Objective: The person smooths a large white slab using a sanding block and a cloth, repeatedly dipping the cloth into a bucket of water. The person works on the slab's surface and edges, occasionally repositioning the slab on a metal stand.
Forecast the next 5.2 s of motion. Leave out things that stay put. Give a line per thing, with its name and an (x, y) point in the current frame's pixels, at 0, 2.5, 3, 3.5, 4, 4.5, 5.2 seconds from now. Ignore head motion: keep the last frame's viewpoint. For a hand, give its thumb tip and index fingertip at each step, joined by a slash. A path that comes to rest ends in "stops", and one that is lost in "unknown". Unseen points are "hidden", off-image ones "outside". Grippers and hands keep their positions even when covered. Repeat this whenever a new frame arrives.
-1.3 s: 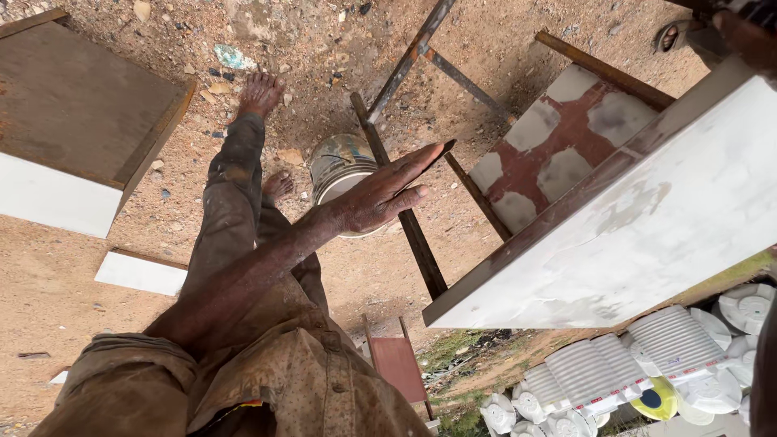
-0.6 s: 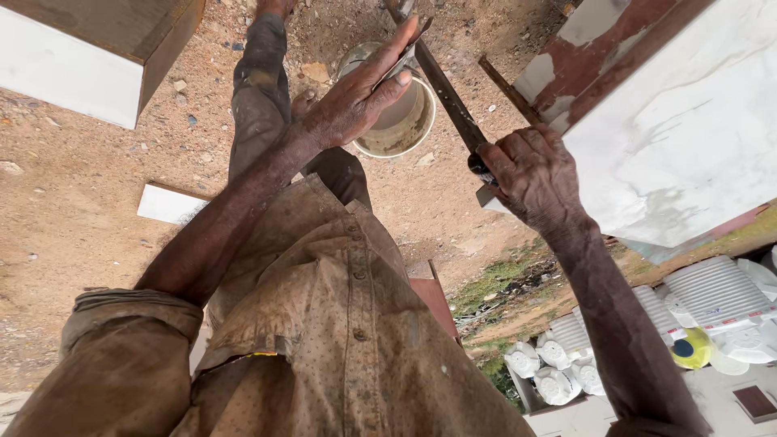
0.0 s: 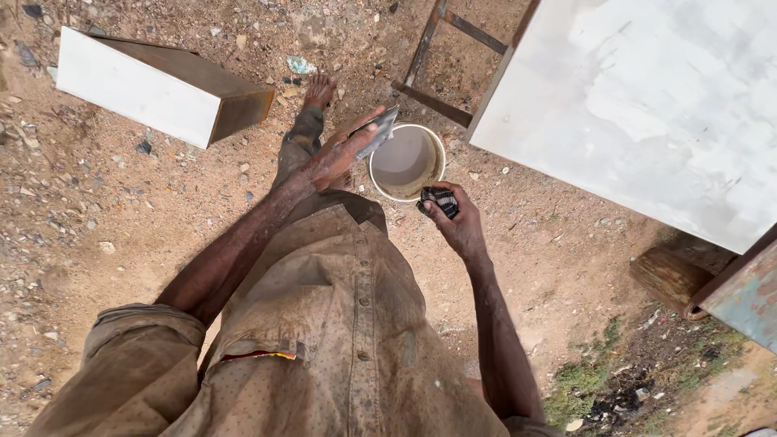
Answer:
dark rectangular sanding block: (379, 131) outside (485, 109) outside (388, 41) (423, 242) (427, 271)
black patterned cloth: (438, 202) (536, 157) (620, 35) (505, 119) (426, 176) (401, 269) (373, 229)
left hand: (373, 132)/(381, 112) outside (455, 151)/(486, 121) outside (363, 14)/(386, 24) (409, 218)/(419, 224) (396, 235)/(388, 227)
right hand: (428, 206)/(436, 191) (551, 145)/(559, 158) (639, 13)/(661, 19) unknown

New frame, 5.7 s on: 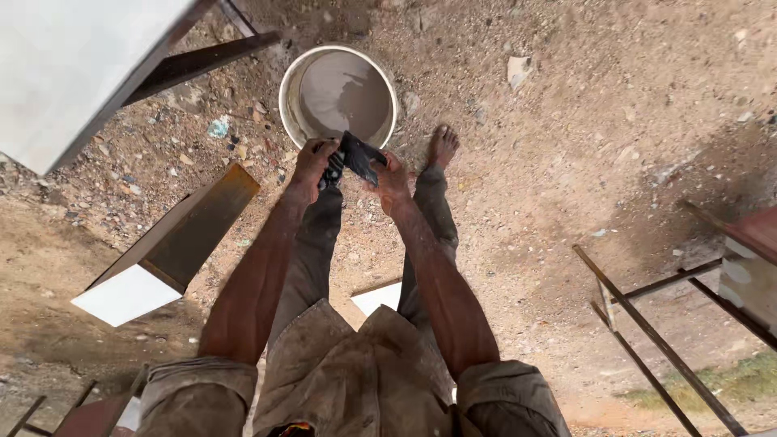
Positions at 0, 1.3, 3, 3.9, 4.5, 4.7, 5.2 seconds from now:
dark rectangular sanding block: (362, 158) (364, 134) (484, 106) (407, 170) (342, 216) (322, 226) (317, 233)
black patterned cloth: (330, 166) (370, 87) hidden (269, 164) (337, 256) (320, 262) (310, 272)
left hand: (341, 134)/(338, 134) (389, 105)/(392, 64) unknown
right hand: (369, 153)/(371, 145) (374, 144)/(371, 121) (497, 115)/(493, 91) (417, 173)/(424, 159) (372, 183)/(371, 178) (417, 141)/(419, 144) (363, 159)/(343, 170)

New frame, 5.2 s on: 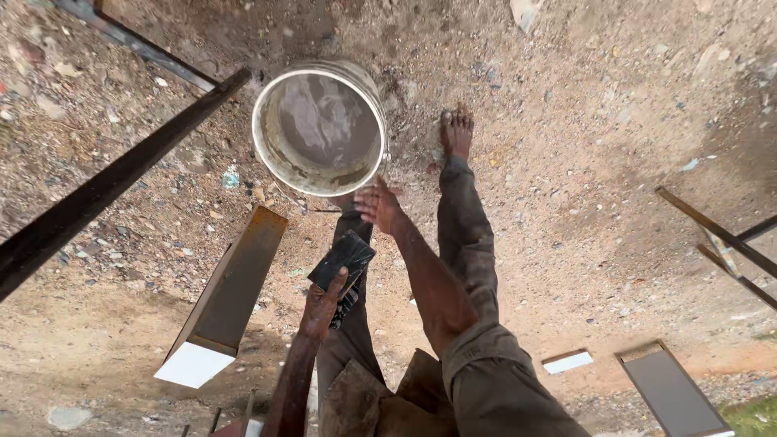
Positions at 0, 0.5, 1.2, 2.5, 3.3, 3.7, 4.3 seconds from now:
dark rectangular sanding block: (342, 261) (272, 281) (476, 91) hidden hidden outside outside
black patterned cloth: (345, 303) (292, 320) (477, 184) hidden outside outside hidden
white plastic bucket: (321, 130) (334, 137) (621, 45) outside outside stops
left hand: (342, 274)/(349, 268) (273, 292)/(283, 283) (482, 109)/(487, 121) unknown
right hand: (372, 167)/(355, 184) (354, 124)/(350, 147) outside/(631, 10) outside unknown

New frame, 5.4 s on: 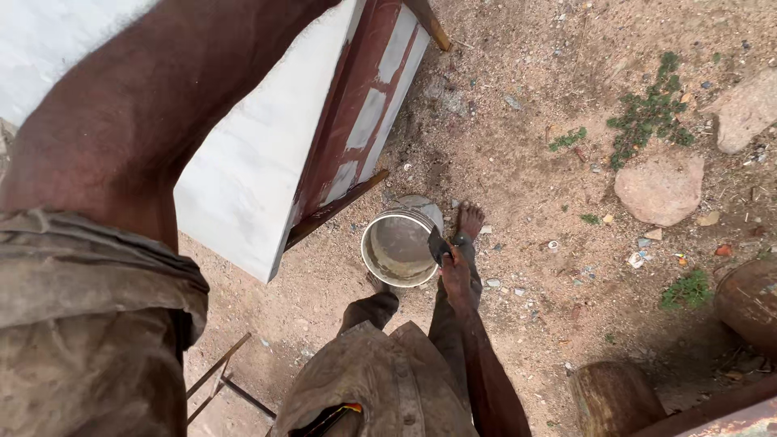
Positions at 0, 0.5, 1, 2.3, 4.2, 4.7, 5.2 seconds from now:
dark rectangular sanding block: (437, 245) (437, 249) (384, 258) (344, 18) hidden (315, 114) (316, 122)
black patterned cloth: hidden (296, 197) (218, 278) (258, 205) (248, 196) (224, 195) (291, 40)
right hand: (445, 251)/(446, 239) (444, 257)/(444, 244) (381, 271)/(399, 248) (313, 18)/outside (282, 221)/(315, 196) (301, 137)/(314, 110) (291, 111)/(331, 74)

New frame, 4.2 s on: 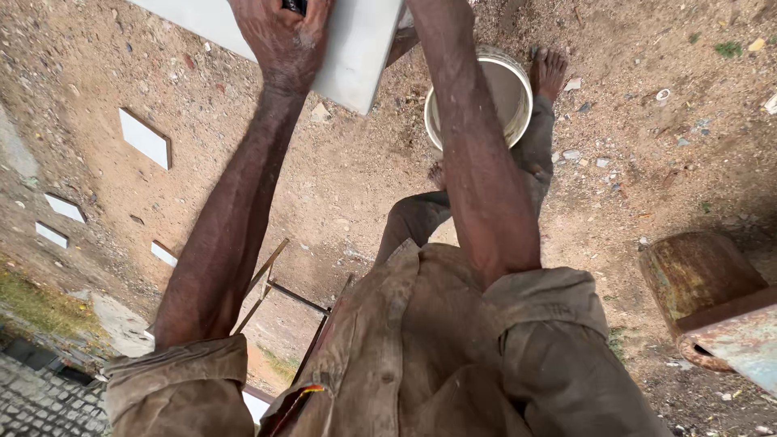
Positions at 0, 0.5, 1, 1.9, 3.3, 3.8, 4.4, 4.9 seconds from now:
dark rectangular sanding block: hidden outside outside outside hidden (344, 80) outside outside
black patterned cloth: (295, 5) outside outside outside hidden hidden outside outside
right hand: (352, 42)/outside outside outside outside (329, 24)/outside (317, 95)/(357, 45) outside outside

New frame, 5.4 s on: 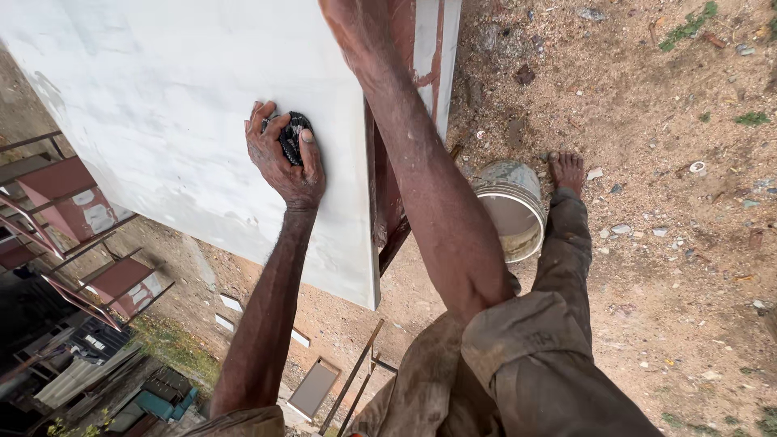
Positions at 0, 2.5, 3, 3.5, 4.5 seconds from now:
dark rectangular sanding block: hidden (362, 285) (352, 209) (355, 130) hidden
black patterned cloth: (291, 137) hidden hidden (290, 110) (293, 140)
right hand: (321, 24)/(348, 5) (345, 294)/(373, 261) (333, 242)/(358, 197) (329, 155)/(360, 97) (327, 20)/outside

